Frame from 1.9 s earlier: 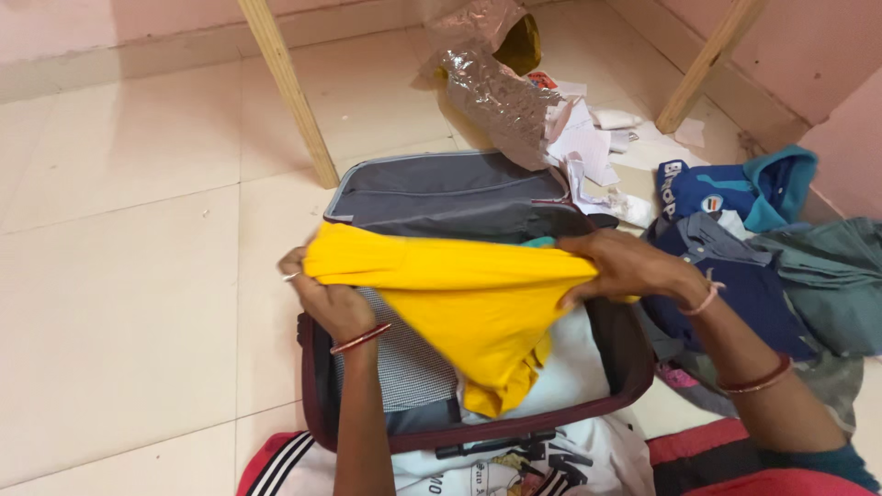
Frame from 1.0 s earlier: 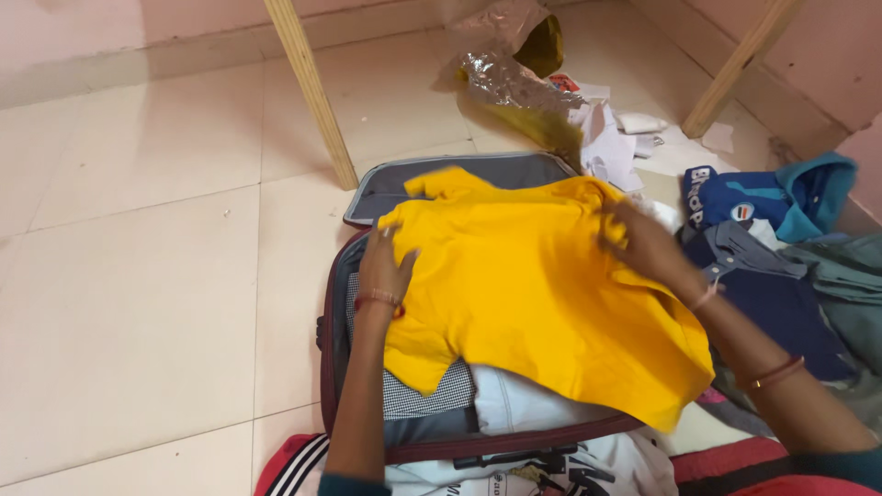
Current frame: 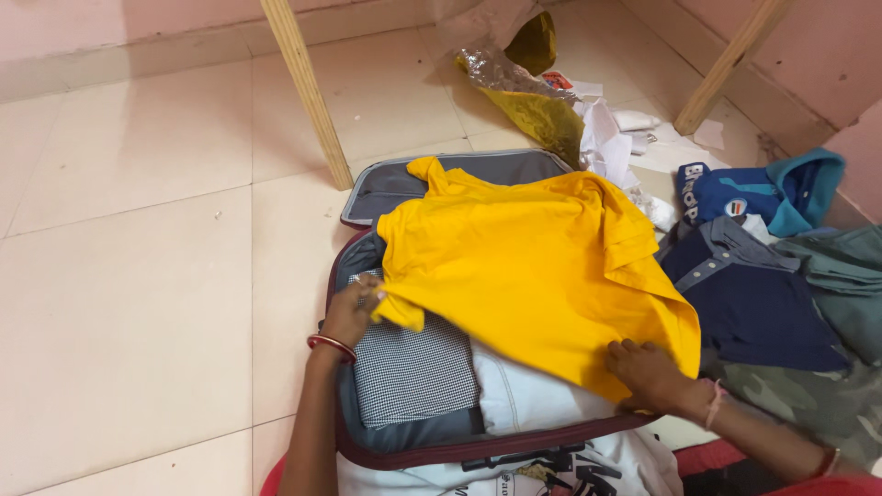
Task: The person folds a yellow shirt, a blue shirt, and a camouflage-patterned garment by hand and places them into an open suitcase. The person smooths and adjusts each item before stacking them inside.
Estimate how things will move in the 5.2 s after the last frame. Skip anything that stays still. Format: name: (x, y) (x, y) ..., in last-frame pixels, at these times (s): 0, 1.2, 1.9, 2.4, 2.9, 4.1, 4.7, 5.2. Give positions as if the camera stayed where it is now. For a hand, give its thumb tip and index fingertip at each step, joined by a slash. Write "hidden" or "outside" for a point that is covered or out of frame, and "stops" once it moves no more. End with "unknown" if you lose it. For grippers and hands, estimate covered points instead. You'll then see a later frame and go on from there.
yellow T-shirt: (537, 269) (514, 158) (503, 302) (506, 271) (504, 272) (498, 219) (503, 304) (503, 315)
left hand: (381, 293)/(381, 285) (256, 171)/(224, 148) (375, 422)/(360, 401) (386, 374)/(375, 377) (388, 358)/(382, 362) (281, 254)/(295, 267) (335, 372)/(327, 387) (327, 394)/(315, 419)
right hand: (617, 386)/(613, 369) (774, 100)/(769, 74) (695, 315)/(689, 320) (687, 260)/(675, 262) (667, 300)/(664, 300) (698, 195)/(687, 208) (684, 310)/(675, 319) (712, 352)/(702, 349)

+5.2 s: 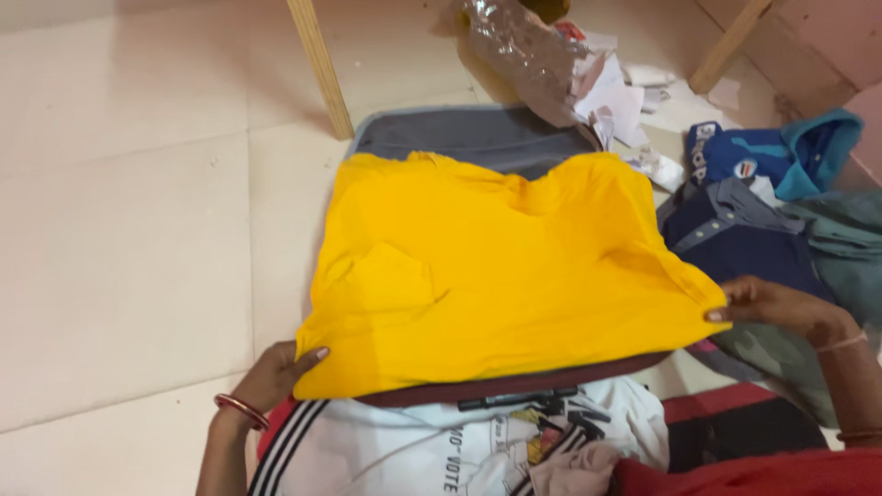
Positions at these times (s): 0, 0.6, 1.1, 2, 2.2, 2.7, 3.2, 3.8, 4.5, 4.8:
yellow T-shirt: (503, 276) (487, 160) (505, 258) (500, 288) (500, 288) (509, 292) (512, 288) (527, 316) (535, 321) (532, 324)
left hand: (324, 349)/(312, 373) (210, 115)/(219, 137) (305, 317)/(295, 340) (286, 364)/(263, 382) (314, 280)/(290, 273) (370, 175)/(339, 190) (354, 153)/(337, 151) (317, 309)/(319, 301) (385, 306)/(373, 285) (382, 307)/(378, 280)
right hand: (711, 315)/(701, 313) (804, 67)/(782, 68) (736, 286)/(727, 285) (714, 306)/(710, 298) (687, 258)/(683, 249) (602, 173)/(607, 170) (608, 160)/(611, 155) (715, 267)/(707, 257) (673, 248)/(656, 240) (611, 273)/(610, 250)

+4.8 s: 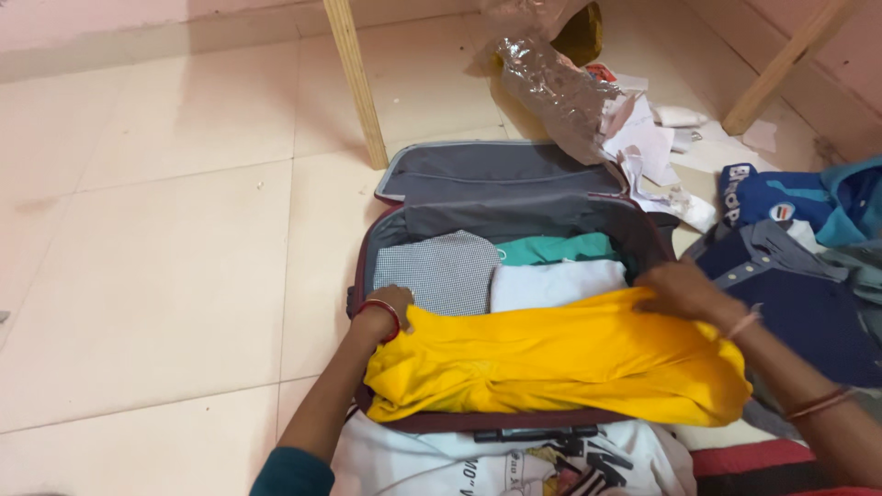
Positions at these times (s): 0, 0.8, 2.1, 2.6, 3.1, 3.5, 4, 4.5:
yellow T-shirt: (558, 358) (570, 309) (573, 309) (576, 302) (582, 304) (575, 295) (565, 306) (551, 302)
left hand: (409, 328)/(407, 302) (413, 275)/(399, 266) (407, 253)/(403, 245) (429, 261)/(431, 252) (436, 262)/(417, 242) (419, 231)/(409, 229) (427, 244)/(431, 244) (407, 228)/(414, 231)
right hand: (641, 310)/(641, 286) (618, 356)/(599, 334) (510, 245)/(497, 246) (543, 223)/(527, 220) (533, 224)/(521, 222) (486, 177)/(490, 170) (464, 343)/(458, 323) (730, 280)/(724, 295)

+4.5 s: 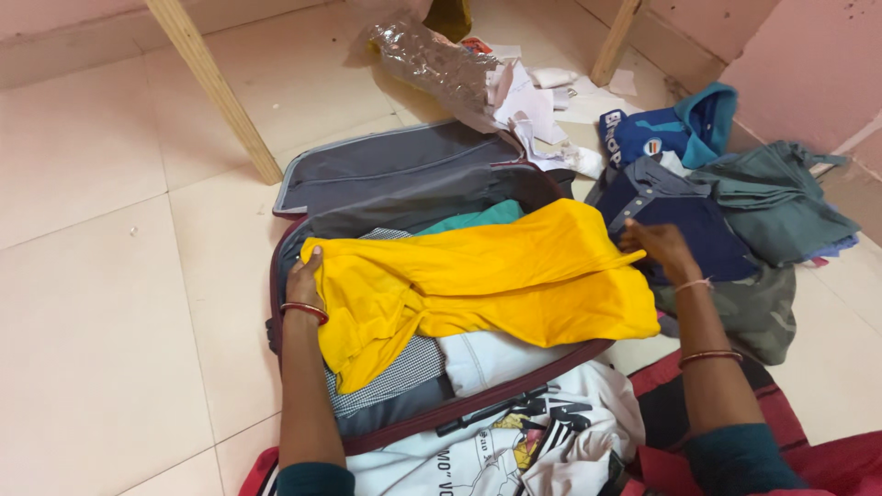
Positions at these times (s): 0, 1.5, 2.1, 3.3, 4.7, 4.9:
yellow T-shirt: (482, 282) (491, 271) (497, 264) (496, 299) (498, 310) (505, 304)
left hand: (318, 246)/(327, 247) (306, 238)/(307, 216) (327, 236)/(318, 215) (376, 330)/(375, 293) (371, 308)/(347, 257) (357, 281)/(349, 279)
right hand: (627, 223)/(626, 237) (663, 176)/(657, 163) (667, 173)/(659, 163) (627, 301)/(618, 275) (532, 281)/(518, 263) (527, 282)/(527, 258)

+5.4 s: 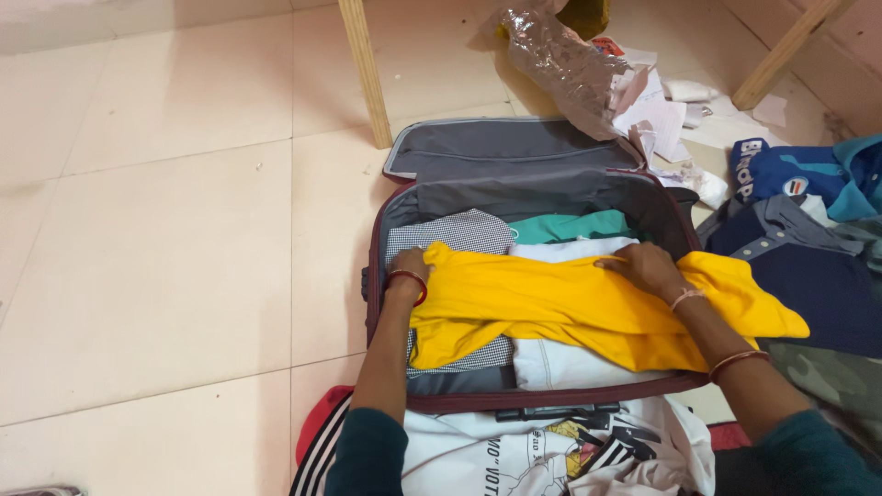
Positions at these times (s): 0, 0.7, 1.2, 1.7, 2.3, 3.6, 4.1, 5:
yellow T-shirt: (579, 303) (555, 287) (555, 281) (580, 235) (555, 269) (565, 254) (557, 258) (570, 258)
left hand: (430, 267)/(418, 260) (447, 274)/(434, 257) (403, 262)/(405, 251) (336, 126)/(330, 115) (466, 379)/(452, 350) (449, 273)/(445, 282) (434, 262)/(430, 264) (451, 283)/(436, 275)
right hand: (599, 264)/(613, 262) (631, 302)/(630, 275) (723, 243)/(714, 240) (810, 112)/(790, 118) (642, 351)/(645, 332) (479, 311)/(463, 271) (482, 325)/(459, 275) (517, 255)/(515, 256)

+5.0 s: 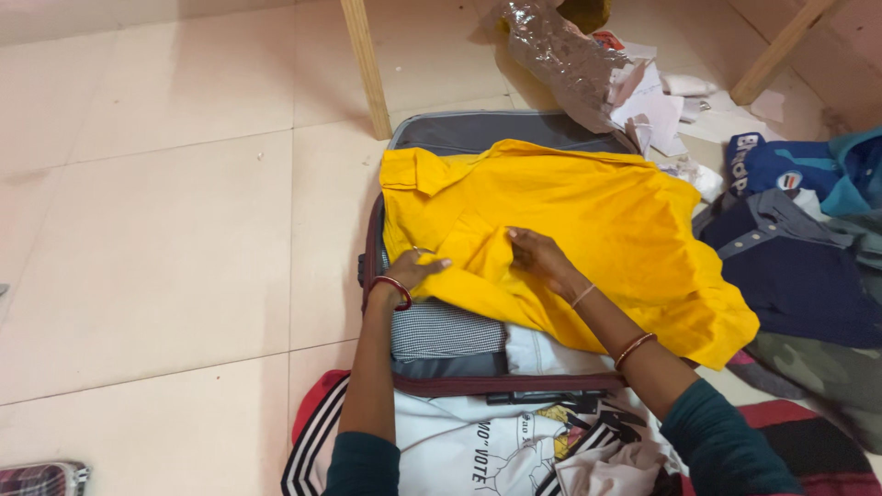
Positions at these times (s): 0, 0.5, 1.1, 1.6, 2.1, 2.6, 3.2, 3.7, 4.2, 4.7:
yellow T-shirt: (565, 241) (549, 235) (544, 237) (541, 231) (571, 199) (553, 252) (543, 243) (550, 235) (546, 225) (561, 271)
left hand: (447, 265)/(434, 258) (419, 240)/(413, 219) (408, 237)/(406, 238) (366, 227)/(380, 215) (353, 216)/(366, 228) (411, 307)/(414, 310) (388, 254)/(382, 260) (389, 246)/(379, 243) (368, 242)/(350, 227) (404, 315)/(396, 308)
right hand: (512, 238)/(510, 239) (546, 314)/(555, 302) (621, 326)/(616, 306) (733, 304)/(729, 287) (856, 190)/(819, 193) (781, 264)/(775, 279) (753, 233)/(755, 247) (766, 209)/(755, 218) (766, 208)/(765, 207) (750, 277)/(754, 257)

